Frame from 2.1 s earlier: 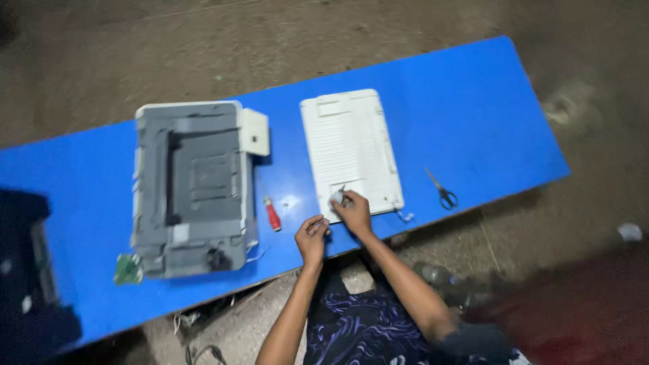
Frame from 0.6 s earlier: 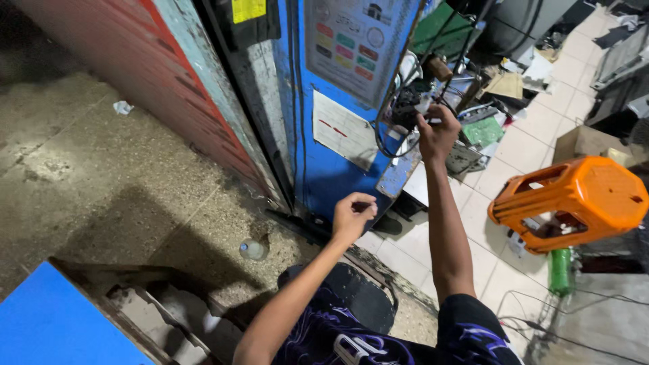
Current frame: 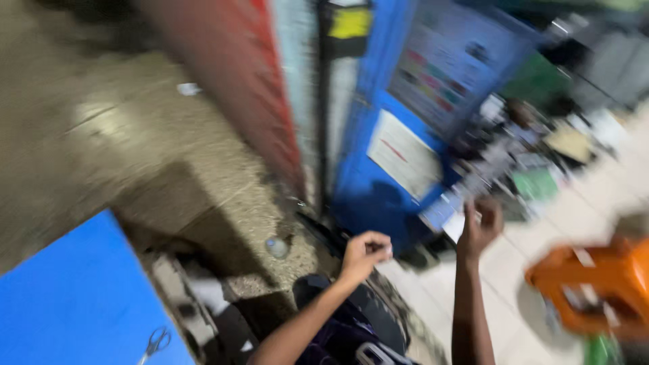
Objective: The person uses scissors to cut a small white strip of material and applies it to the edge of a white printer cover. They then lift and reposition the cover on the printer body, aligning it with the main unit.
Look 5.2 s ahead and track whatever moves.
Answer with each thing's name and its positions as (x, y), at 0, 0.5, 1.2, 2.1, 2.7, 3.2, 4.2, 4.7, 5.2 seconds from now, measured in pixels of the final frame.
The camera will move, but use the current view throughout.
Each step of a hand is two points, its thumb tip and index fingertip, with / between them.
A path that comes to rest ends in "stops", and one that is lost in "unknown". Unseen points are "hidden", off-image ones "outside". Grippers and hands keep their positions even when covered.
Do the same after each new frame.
black-handled scissors: (154, 346) (154, 346) outside (163, 357) outside hidden hidden hidden outside
small blue piece: hidden (264, 276) outside outside hidden hidden outside stops
left hand: (392, 247)/(391, 239) (255, 280)/(248, 279) outside outside outside outside outside outside outside
right hand: (468, 198)/(474, 202) (258, 279)/(257, 278) outside outside outside outside outside outside outside

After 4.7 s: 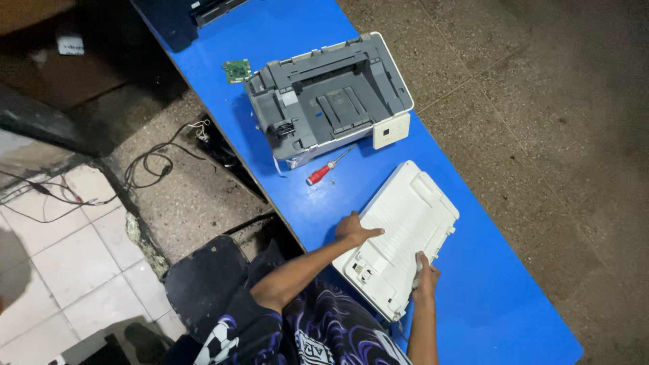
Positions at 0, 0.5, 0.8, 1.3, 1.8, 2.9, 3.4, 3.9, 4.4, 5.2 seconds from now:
white printer cover: (396, 238) (438, 173) (401, 50) (336, 15) (364, 61) (380, 114) (332, 107) (339, 115) (343, 112) (346, 104)
gray and white printer body: (330, 101) (330, 101) (330, 101) (330, 101) (330, 101) (314, 98) (297, 134) (281, 168) (281, 158) (292, 159)
left hand: (386, 232)/(357, 215) (391, 182)/(372, 145) (358, 16)/outside outside (352, 34)/(336, 20) (268, 104)/(266, 87) (281, 74)/(282, 75) (295, 79)/(294, 67) (313, 65)/(314, 70) (315, 33)/(339, 54)
right hand: (418, 243)/(431, 256) (442, 236)/(464, 217) (418, 130)/(440, 98) (347, 42)/(366, 42) (399, 63)/(390, 67) (410, 142)/(403, 122) (370, 132)/(362, 121) (369, 144)/(363, 150) (372, 146)/(356, 139) (378, 133)/(374, 133)

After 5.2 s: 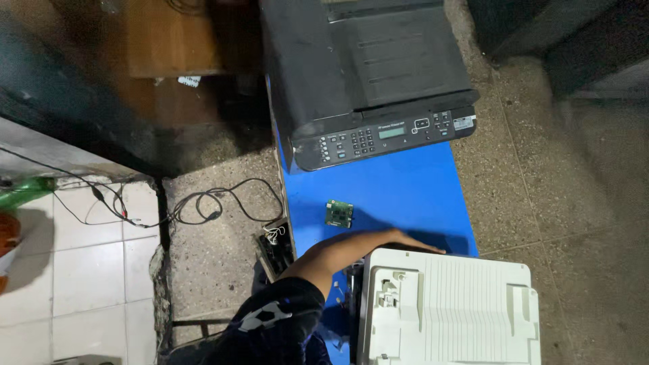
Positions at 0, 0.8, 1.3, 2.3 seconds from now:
white printer cover: (451, 312) (437, 321) (431, 316) (452, 212)
gray and white printer body: (357, 309) (412, 269) (445, 245) hidden
left hand: (461, 257)/(468, 264) (459, 268)/(451, 282) (449, 258)/(448, 273) (462, 161)/(468, 124)
right hand: outside/(463, 343) outside/(455, 351) outside/(455, 336) (502, 255)/(478, 232)

